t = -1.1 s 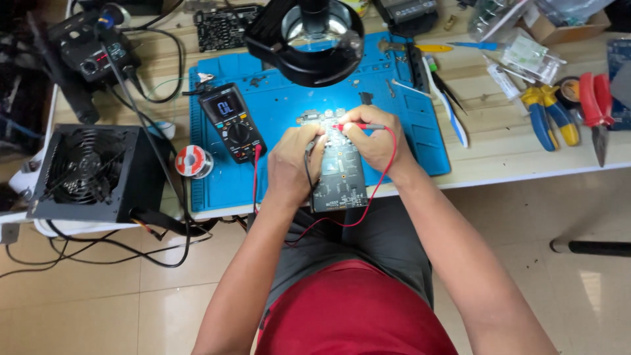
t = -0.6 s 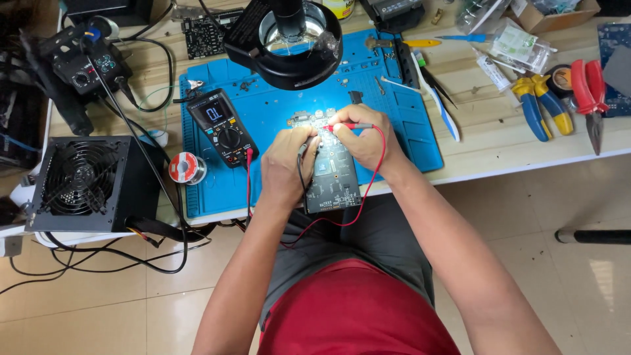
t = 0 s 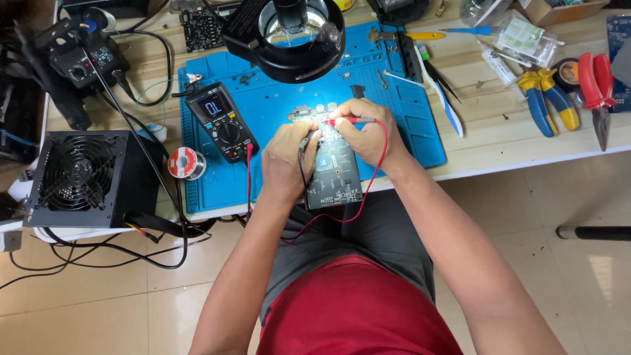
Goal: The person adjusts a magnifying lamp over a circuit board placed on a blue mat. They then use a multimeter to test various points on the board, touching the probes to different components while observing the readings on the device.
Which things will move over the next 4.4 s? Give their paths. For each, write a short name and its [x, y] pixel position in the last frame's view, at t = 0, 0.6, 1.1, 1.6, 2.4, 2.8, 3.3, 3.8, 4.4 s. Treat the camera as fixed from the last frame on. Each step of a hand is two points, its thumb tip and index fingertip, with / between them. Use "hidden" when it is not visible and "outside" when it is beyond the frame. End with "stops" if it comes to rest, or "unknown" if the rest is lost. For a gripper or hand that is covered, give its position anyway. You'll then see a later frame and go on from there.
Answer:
red multimeter probe: [353, 120] [352, 120] [353, 120] [353, 120] [354, 120] [353, 119] [355, 117] [360, 112] [366, 108]
right hand: [337, 122]/[335, 121] [336, 122]/[334, 121] [337, 121]/[335, 121] [338, 121]/[335, 122] [338, 120]/[334, 120] [338, 120]/[334, 120] [339, 118]/[334, 116] [343, 112]/[338, 106] [347, 100]/[339, 94]

